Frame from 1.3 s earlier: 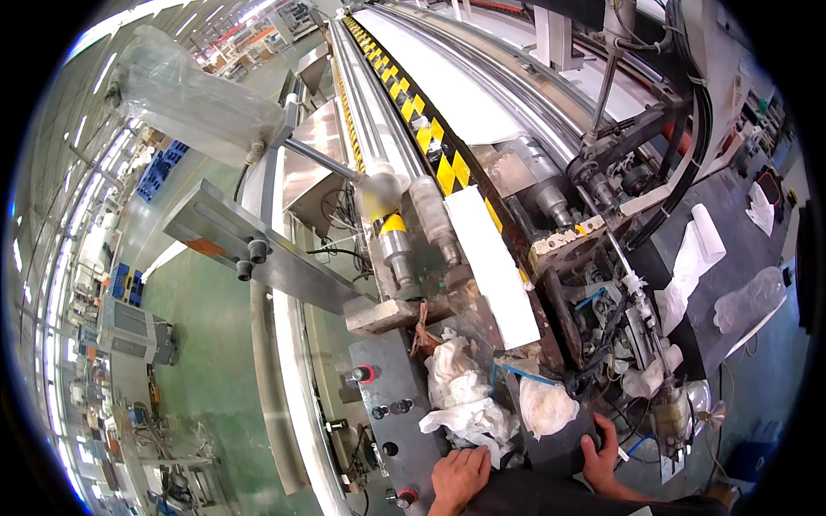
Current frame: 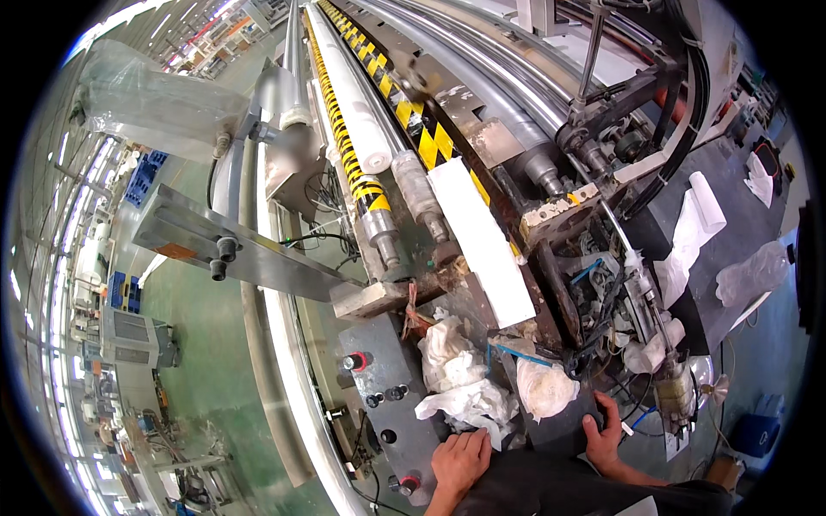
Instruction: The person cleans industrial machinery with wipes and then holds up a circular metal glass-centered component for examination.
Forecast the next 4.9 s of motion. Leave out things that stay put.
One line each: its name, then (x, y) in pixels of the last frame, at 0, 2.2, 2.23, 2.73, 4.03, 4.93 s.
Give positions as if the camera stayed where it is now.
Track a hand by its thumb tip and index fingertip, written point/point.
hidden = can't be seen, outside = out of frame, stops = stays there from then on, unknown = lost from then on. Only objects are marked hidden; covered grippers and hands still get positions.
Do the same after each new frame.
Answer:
metal nozzle assembly with looped amber tube: (416, 71) (530, 236) (529, 236) (530, 232) (525, 235) (530, 239)
left hand: (486, 436)/(484, 433) (518, 241)/(512, 256) (518, 241)/(511, 256) (519, 242)/(510, 256) (514, 242)/(511, 254) (462, 466)/(461, 465)
right hand: (586, 419)/(597, 398) (599, 263)/(590, 260) (600, 263)/(590, 260) (605, 260)/(594, 259) (608, 308)/(605, 303) (582, 417)/(600, 383)

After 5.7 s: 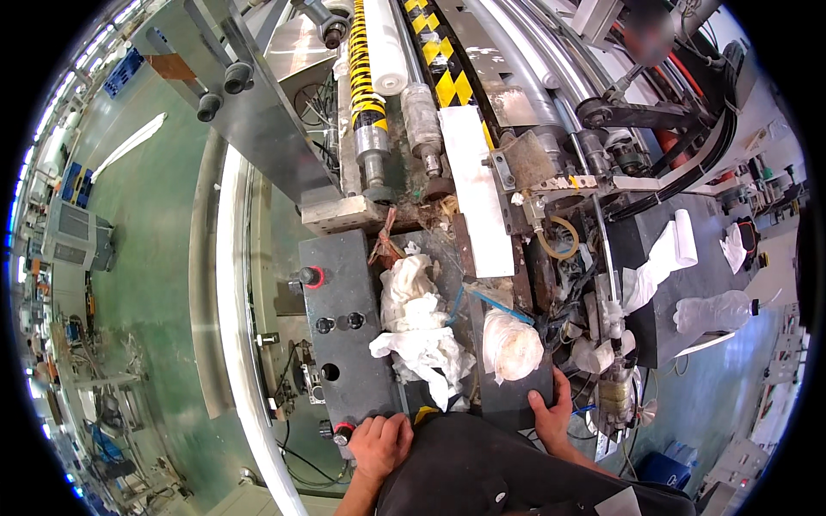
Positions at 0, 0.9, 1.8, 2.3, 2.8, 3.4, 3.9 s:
left hand: (404, 421)/(401, 418) (406, 420)/(405, 418) (420, 412)/(412, 410) stops
right hand: (531, 394)/(551, 367) (530, 395)/(551, 369) (539, 374)/(562, 348) unknown

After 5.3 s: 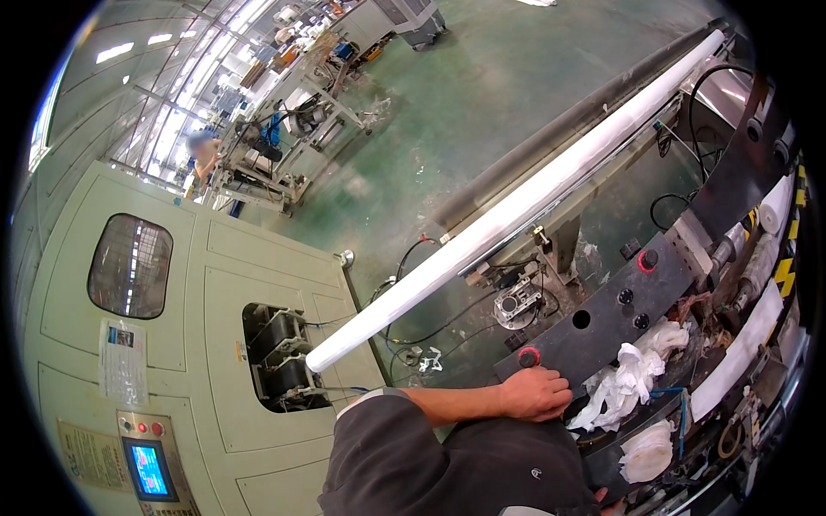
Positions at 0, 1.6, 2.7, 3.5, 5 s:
right hand: (619, 475)/(639, 477) (621, 475)/(640, 479) (617, 477)/(637, 481) (610, 486)/(630, 491) (588, 490)/(608, 492)

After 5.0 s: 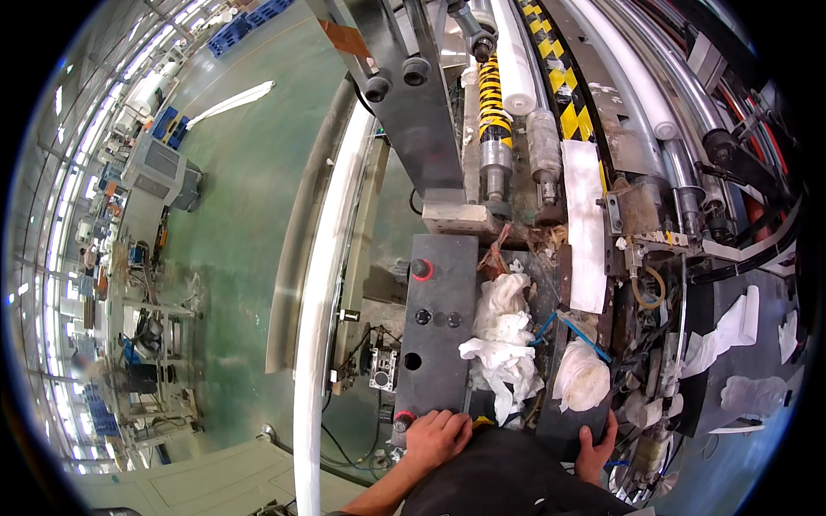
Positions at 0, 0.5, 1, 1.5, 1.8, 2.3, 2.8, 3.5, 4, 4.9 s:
left hand: (467, 421)/(464, 420) (466, 423)/(464, 422) (463, 421)/(459, 416) (460, 418)/(457, 418) (451, 414)/(449, 414) (518, 366)/(519, 354) (603, 250)/(581, 199) (604, 254)/(595, 198) (604, 253)/(595, 197) (602, 246)/(600, 203)

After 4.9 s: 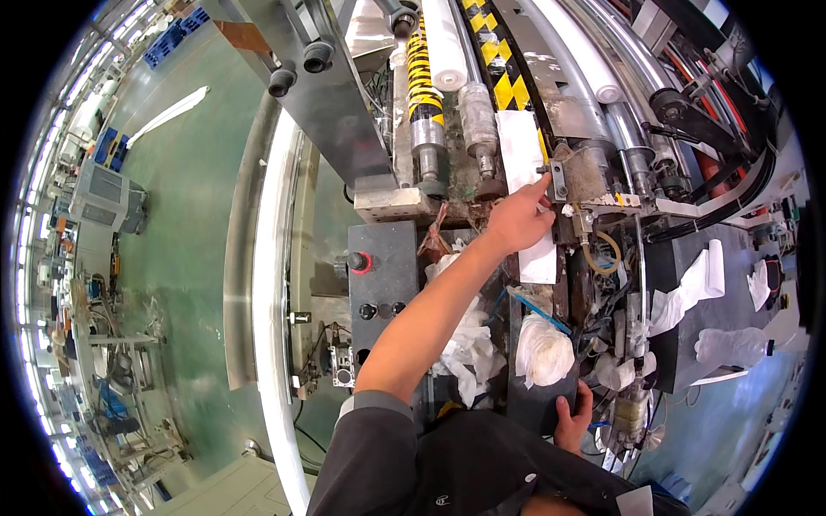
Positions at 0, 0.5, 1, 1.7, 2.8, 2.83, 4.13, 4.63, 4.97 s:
left hand: (549, 215)/(543, 171) (541, 213)/(546, 176) (541, 211)/(547, 174) (535, 208)/(541, 167) (552, 219)/(551, 175) (553, 220)/(551, 176) (544, 206)/(545, 169) (518, 204)/(508, 167) (471, 321)/(477, 286)

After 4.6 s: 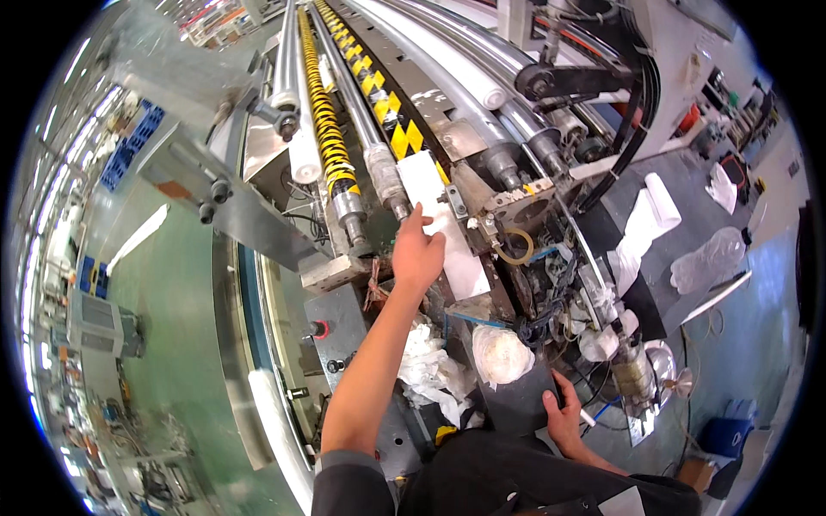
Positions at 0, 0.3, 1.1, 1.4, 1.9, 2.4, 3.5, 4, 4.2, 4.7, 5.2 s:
left hand: (439, 236)/(422, 208) (424, 347)/(416, 316) (427, 421)/(428, 407) (423, 423)/(426, 410) (419, 431)/(421, 423) (416, 439)/(412, 438) (429, 432)/(433, 419) (444, 417)/(443, 411) stops
right hand: (546, 393)/(554, 373) (540, 399)/(550, 379) (537, 404)/(548, 385) (536, 402)/(548, 384) (530, 411)/(543, 393) (527, 420)/(540, 402) (536, 419)/(547, 397) (554, 399)/(560, 378) (554, 397)/(561, 376) stops

